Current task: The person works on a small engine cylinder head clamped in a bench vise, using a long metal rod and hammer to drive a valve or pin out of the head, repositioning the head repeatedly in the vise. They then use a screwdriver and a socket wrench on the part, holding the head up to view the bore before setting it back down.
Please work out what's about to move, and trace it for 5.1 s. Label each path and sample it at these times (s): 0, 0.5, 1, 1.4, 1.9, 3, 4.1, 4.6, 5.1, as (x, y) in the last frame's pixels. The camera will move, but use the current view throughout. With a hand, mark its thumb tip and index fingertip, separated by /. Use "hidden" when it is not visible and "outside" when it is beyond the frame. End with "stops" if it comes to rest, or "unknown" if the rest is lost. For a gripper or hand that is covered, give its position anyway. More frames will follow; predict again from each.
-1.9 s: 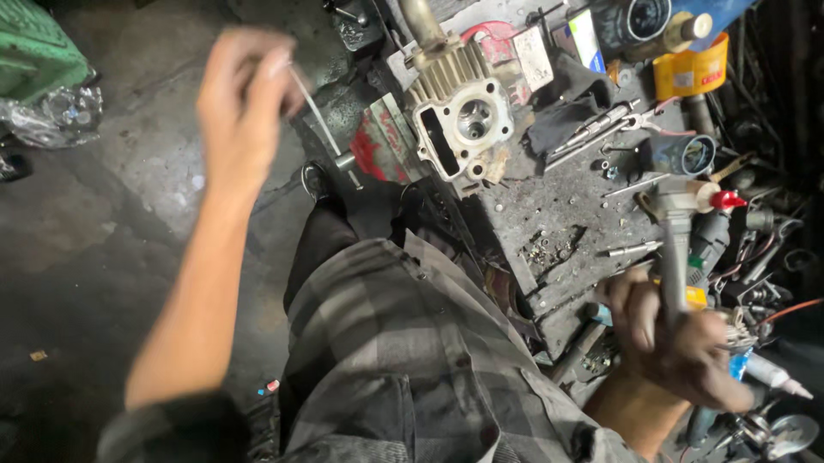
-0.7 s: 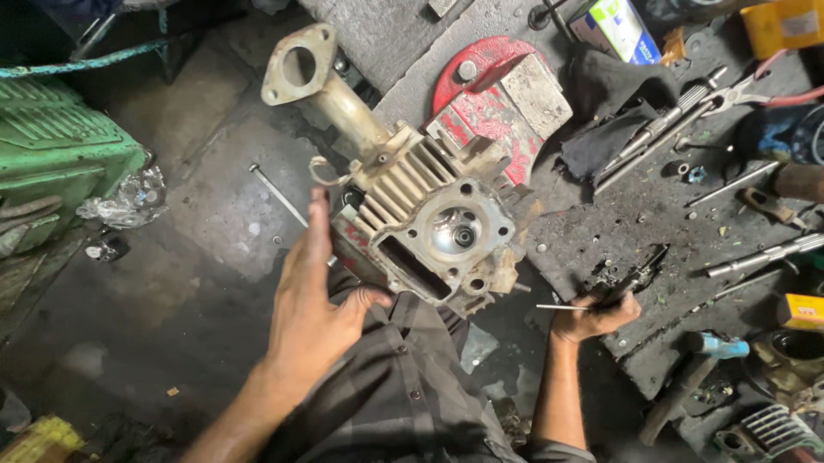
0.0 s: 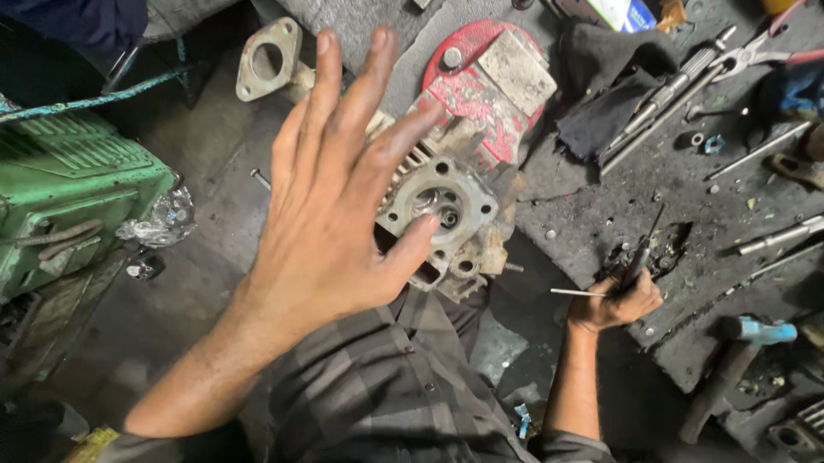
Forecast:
metal T-handle valve seat cutter: (636, 265) (631, 263) (626, 258) (623, 258) (617, 262) (635, 241) (493, 253) (528, 267) (480, 266)
left hand: (426, 221)/(420, 113) (254, 145)/(255, 154) (276, 194)/(195, 162) (344, 224)/(260, 146) (348, 233)/(280, 163) (363, 210)/(311, 150) (399, 220)/(341, 147) (408, 224)/(332, 149) (496, 360)/(471, 345)
right hand: (623, 269)/(639, 268) (619, 262)/(639, 261) (618, 255)/(638, 255) (613, 256)/(634, 259) (603, 273)/(617, 275) (624, 246)/(650, 227) (523, 294)/(463, 232) (516, 273)/(501, 220) (632, 287)/(574, 185)

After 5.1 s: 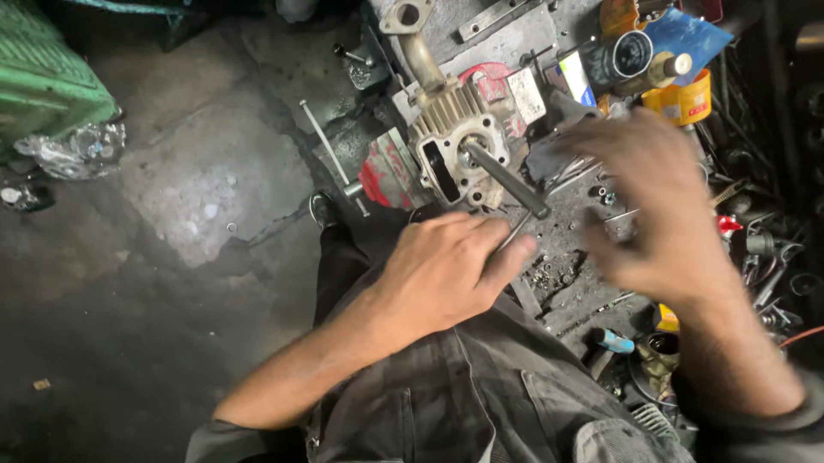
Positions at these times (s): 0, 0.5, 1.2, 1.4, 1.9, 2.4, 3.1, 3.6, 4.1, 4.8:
metal T-handle valve seat cutter: (515, 186) (506, 213) (514, 186) (507, 193) (566, 221) (534, 215) (520, 243) (544, 205) (505, 212) (530, 205)
left hand: (513, 244)/(488, 246) (464, 288)/(453, 206) (556, 205)/(498, 223) (502, 271)/(472, 297) (521, 261)/(531, 241) (645, 144)/(586, 128) (493, 283)/(482, 231) (668, 163)/(614, 139) (436, 231)/(434, 214) (691, 84)/(643, 107)
right hand: (597, 208)/(589, 138) (536, 248)/(529, 175) (617, 196)/(652, 120) (561, 221)/(541, 154) (503, 271)/(535, 213) (626, 219)/(615, 174) (543, 248)/(539, 205) (576, 200)/(565, 172) (536, 222)/(535, 179) (607, 195)/(593, 171)

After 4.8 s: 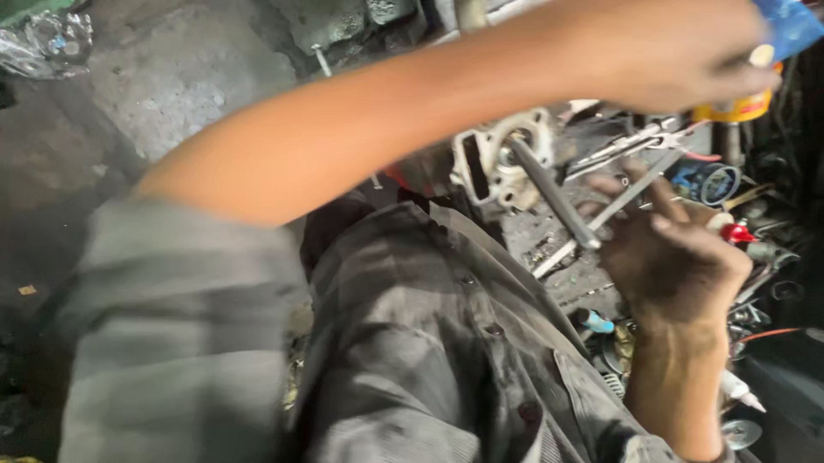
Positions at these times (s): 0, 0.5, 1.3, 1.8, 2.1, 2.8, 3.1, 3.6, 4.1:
metal T-handle valve seat cutter: (559, 202) (524, 212) (563, 190) (536, 188) (573, 249) (545, 190) (530, 219) (577, 234) (641, 309)
left hand: (808, 106)/(727, 115) (485, 284)/(472, 234) (687, 164)/(588, 103) (453, 285)/(455, 204) (570, 249)/(612, 159) (502, 280)/(463, 278) (477, 290)/(476, 217) (689, 197)/(685, 168) (419, 70)/(427, 68)
right hand: (652, 210)/(639, 176) (547, 237)/(555, 160) (677, 216)/(736, 145) (543, 239)/(558, 190) (555, 237)/(576, 209) (581, 237)/(574, 168) (545, 235)/(554, 171) (584, 183)/(566, 197) (664, 396)/(641, 386)

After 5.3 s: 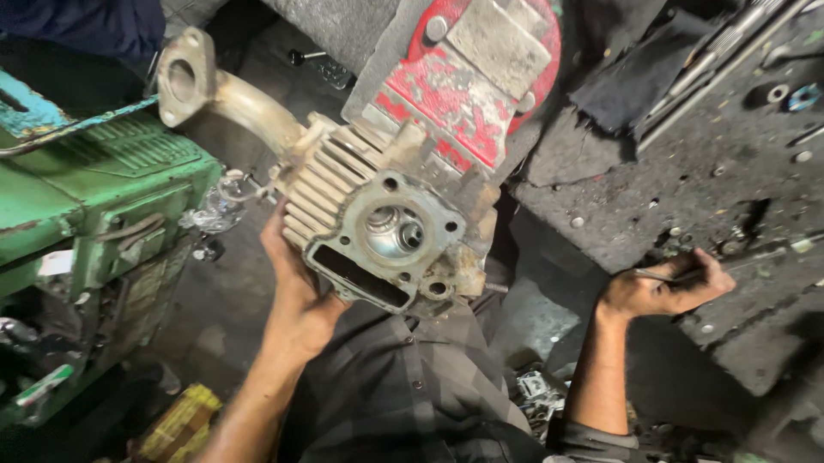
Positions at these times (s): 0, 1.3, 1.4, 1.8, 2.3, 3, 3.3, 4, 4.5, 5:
metal T-handle valve seat cutter: (715, 269) (707, 257) (710, 257) (715, 251) (710, 257) (560, 332) (507, 292) (509, 249) (564, 281) (456, 296)
left hand: (365, 283)/(289, 195) (331, 258)/(243, 237) (354, 248)/(278, 224) (363, 190)/(313, 171) (276, 185)/(269, 213) (300, 195)/(229, 173) (344, 205)/(330, 116) (371, 202)/(356, 138) (390, 199)/(354, 136) (352, 176)/(350, 124)
right hand: (696, 255)/(697, 255) (679, 257)/(687, 251) (680, 256)/(687, 250) (673, 256)/(684, 252) (658, 268)/(682, 259) (556, 334)/(573, 334) (528, 338)/(510, 297) (552, 287)/(514, 205) (542, 267)/(543, 214) (551, 339)/(558, 204)

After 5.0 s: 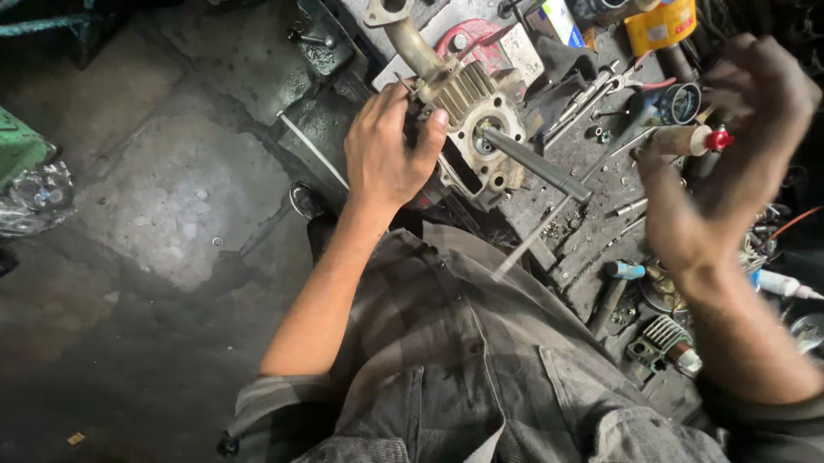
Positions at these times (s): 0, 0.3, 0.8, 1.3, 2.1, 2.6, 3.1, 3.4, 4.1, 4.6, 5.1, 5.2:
metal T-handle valve seat cutter: (541, 167) (524, 174) (563, 188) (522, 176) (542, 177) (568, 207) (550, 176) (523, 164) (545, 177) (532, 188) (551, 181) (546, 172)
left hand: (441, 113)/(415, 87) (450, 124)/(407, 82) (462, 136)/(427, 95) (462, 157)/(419, 111) (458, 154)/(411, 93) (470, 172)/(424, 114) (460, 155)/(410, 97) (461, 157)/(410, 98) (457, 155)/(410, 95) (462, 162)/(413, 107) (461, 157)/(412, 102) (455, 155)/(410, 102)
right hand: (604, 166)/(613, 106) (547, 187)/(532, 132) (558, 179)/(553, 148) (549, 190)/(530, 135) (583, 222)/(586, 155) (553, 208)/(560, 176) (629, 154)/(640, 117) (553, 194)/(530, 129) (605, 179)/(607, 129) (557, 209)/(541, 159) (604, 187)/(607, 124) (625, 194)/(642, 107)

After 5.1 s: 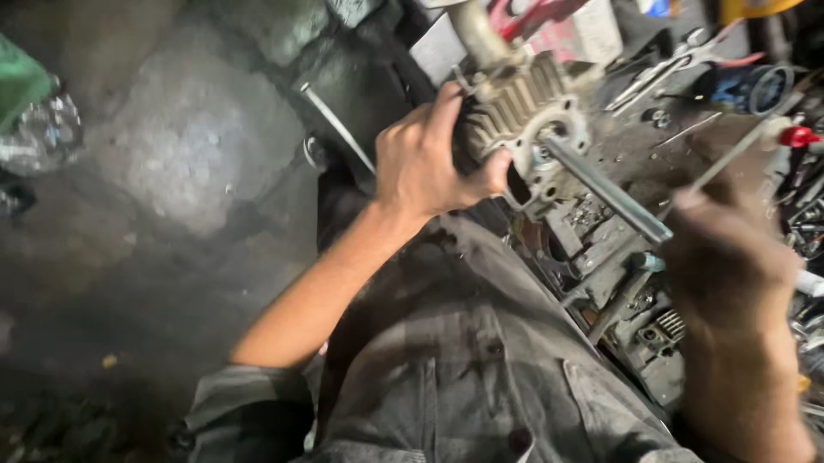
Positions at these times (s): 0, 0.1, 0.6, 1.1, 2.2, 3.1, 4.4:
metal T-handle valve seat cutter: (612, 195) (611, 192) (593, 213) (611, 189) (614, 191) (615, 190) (606, 176)
left hand: (507, 151)/(456, 80) (501, 148)/(454, 79) (512, 165)/(467, 100) (508, 148)/(466, 77) (508, 150)/(461, 80) (511, 151)/(461, 80) (497, 137)/(452, 78)
right hand: (676, 215)/(693, 136) (705, 232)/(755, 135) (631, 219)/(613, 161) (727, 214)/(802, 107) (691, 225)/(655, 159) (749, 176)/(722, 118) (678, 175)/(654, 155)

